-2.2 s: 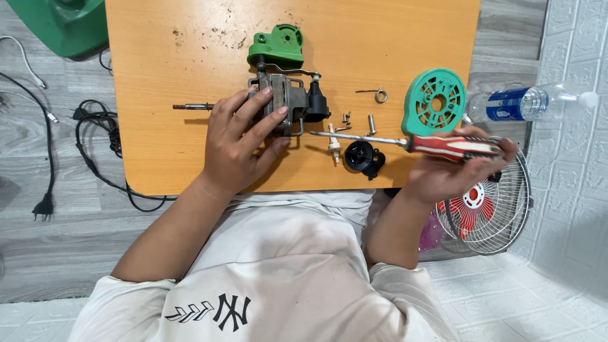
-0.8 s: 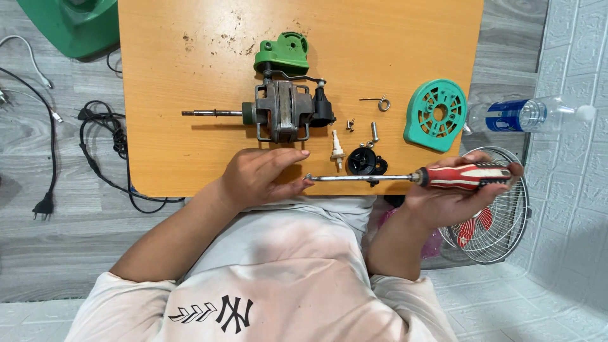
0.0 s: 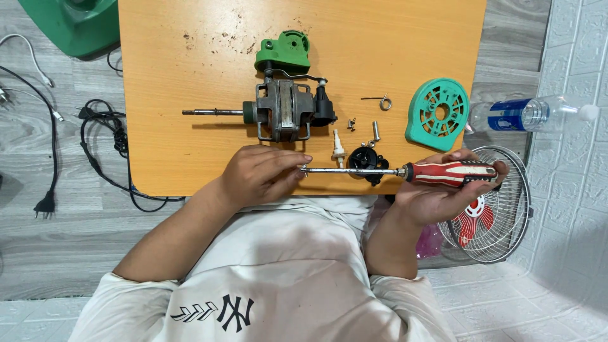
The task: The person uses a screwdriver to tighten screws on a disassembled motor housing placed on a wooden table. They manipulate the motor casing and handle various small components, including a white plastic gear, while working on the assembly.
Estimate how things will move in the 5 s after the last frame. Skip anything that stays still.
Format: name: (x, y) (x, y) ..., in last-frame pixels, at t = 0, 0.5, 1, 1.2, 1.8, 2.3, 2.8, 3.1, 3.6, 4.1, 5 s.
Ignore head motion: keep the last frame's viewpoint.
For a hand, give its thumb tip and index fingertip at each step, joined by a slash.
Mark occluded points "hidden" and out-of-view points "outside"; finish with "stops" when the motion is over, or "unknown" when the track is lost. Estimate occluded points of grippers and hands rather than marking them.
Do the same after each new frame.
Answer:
screwdriver with stars-and-stripes handle: (416, 173) (415, 173) (415, 173) (417, 174) (412, 169) (405, 179) (403, 173) (400, 168) (441, 114) (418, 100) (415, 98)
metal screw: (304, 170) (299, 166) (299, 163) (302, 164) (299, 163) (295, 162) (295, 163) (285, 163) (326, 88) (307, 82) (311, 83)
left hand: (300, 171)/(305, 158) (296, 169)/(306, 157) (296, 166)/(306, 152) (298, 165)/(306, 152) (296, 163)/(302, 154) (295, 163)/(299, 151) (298, 162)/(302, 154) (295, 165)/(299, 149) (315, 265)/(293, 262) outside/(370, 340) (310, 137)/(305, 66)
right hand: (484, 186)/(503, 162) (483, 190)/(500, 167) (484, 191)/(501, 168) (486, 191)/(504, 171) (479, 186)/(500, 164) (466, 210)/(500, 190) (463, 187)/(483, 170) (462, 180)/(478, 160) (498, 131)/(518, 115) (477, 108)/(488, 92) (475, 102)/(484, 94)

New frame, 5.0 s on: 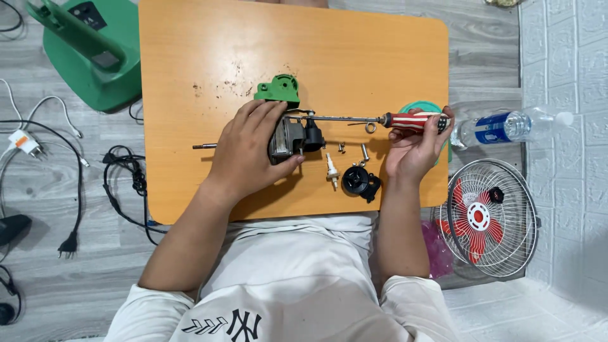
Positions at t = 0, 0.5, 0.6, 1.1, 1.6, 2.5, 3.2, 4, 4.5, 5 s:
metal screw: (297, 117) (300, 117) (301, 117) (308, 125) (310, 129) (306, 127) (305, 125) (319, 113) (315, 117) (302, 119)
left hand: (297, 162)/(286, 102) (300, 159)/(298, 106) (301, 153)/(298, 106) (297, 135)/(305, 115) (304, 137)/(308, 124) (302, 130)/(305, 124) (296, 129)/(302, 124) unknown
right hand: (444, 117)/(452, 109) (444, 120)/(449, 110) (444, 120)/(448, 111) (443, 121)/(444, 111) (445, 122)/(443, 110) (447, 126)/(449, 112) (450, 129)/(457, 116) (441, 121)/(440, 110) (436, 117)/(434, 107) (434, 125)/(435, 111)

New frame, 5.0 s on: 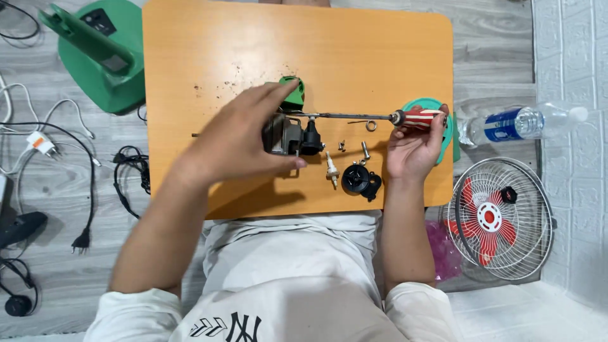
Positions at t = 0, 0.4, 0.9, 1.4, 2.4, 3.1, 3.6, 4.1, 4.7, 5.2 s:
screwdriver with stars-and-stripes handle: (399, 118) (391, 116) stops
metal screw: (311, 115) (297, 110) (296, 115) (296, 116) (297, 115) (297, 113) (296, 114) (293, 112) (300, 112) (296, 108)
left hand: (300, 158)/(294, 77) (292, 149)/(283, 94) (290, 145)/(279, 98) (291, 146)/(285, 104) (292, 145)/(287, 110) (294, 149)/(283, 100) unknown

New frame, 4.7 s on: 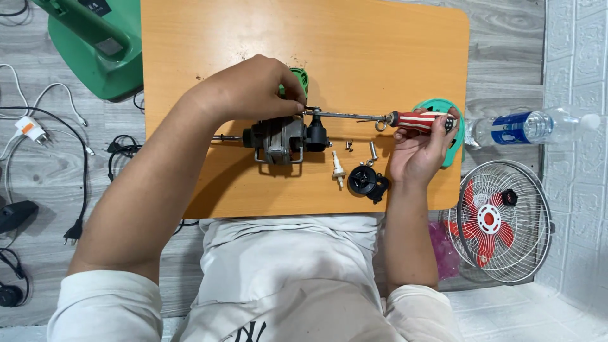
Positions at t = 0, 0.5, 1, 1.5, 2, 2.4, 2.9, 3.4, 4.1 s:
metal screw: (306, 112) (302, 109) (296, 110) (293, 111) (296, 115) (297, 116) hidden hidden hidden
left hand: (295, 108)/(295, 106) (287, 108)/(287, 110) (283, 106)/(280, 106) (297, 156)/(298, 110) (293, 150)/(296, 112) stops
right hand: (446, 120)/(453, 106) (446, 122)/(456, 109) (440, 124)/(459, 107) (450, 120)/(466, 107) (451, 129)/(463, 114) (451, 131)/(461, 110) (443, 132)/(462, 111) (446, 128)/(456, 110) (448, 128)/(467, 105)

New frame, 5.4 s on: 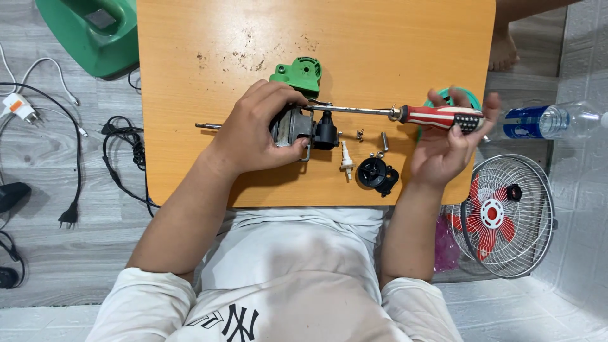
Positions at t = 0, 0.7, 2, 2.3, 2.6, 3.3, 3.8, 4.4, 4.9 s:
right hand: (469, 125)/(494, 101) (455, 130)/(495, 103) (465, 132)/(491, 107) (474, 128)/(499, 104) (464, 129)/(494, 104) (461, 130)/(492, 103) (478, 133)/(481, 106) (481, 132)/(484, 106) (474, 130)/(490, 100)

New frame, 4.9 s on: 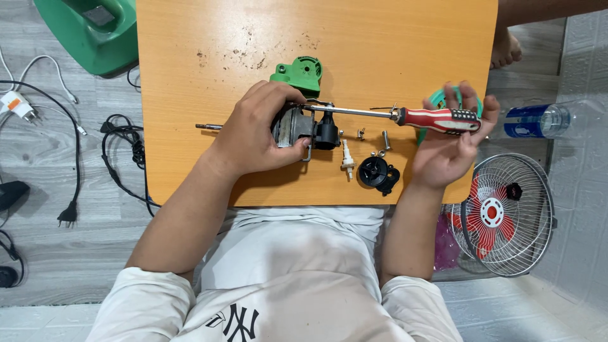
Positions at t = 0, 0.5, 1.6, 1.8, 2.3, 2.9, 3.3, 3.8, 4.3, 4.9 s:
left hand: (306, 138)/(306, 103) (305, 140)/(305, 101) (304, 140)/(305, 102) (304, 137)/(305, 101) (294, 128)/(306, 100) (282, 137)/(309, 97) (284, 141)/(310, 97) stops
right hand: (474, 128)/(490, 98) (471, 125)/(476, 106) (475, 131)/(477, 105) (468, 128)/(489, 100) (463, 125)/(480, 100) (457, 127)/(485, 103) (455, 124)/(486, 102) (465, 121)/(481, 103) (462, 120)/(475, 104) (473, 134)/(477, 105)

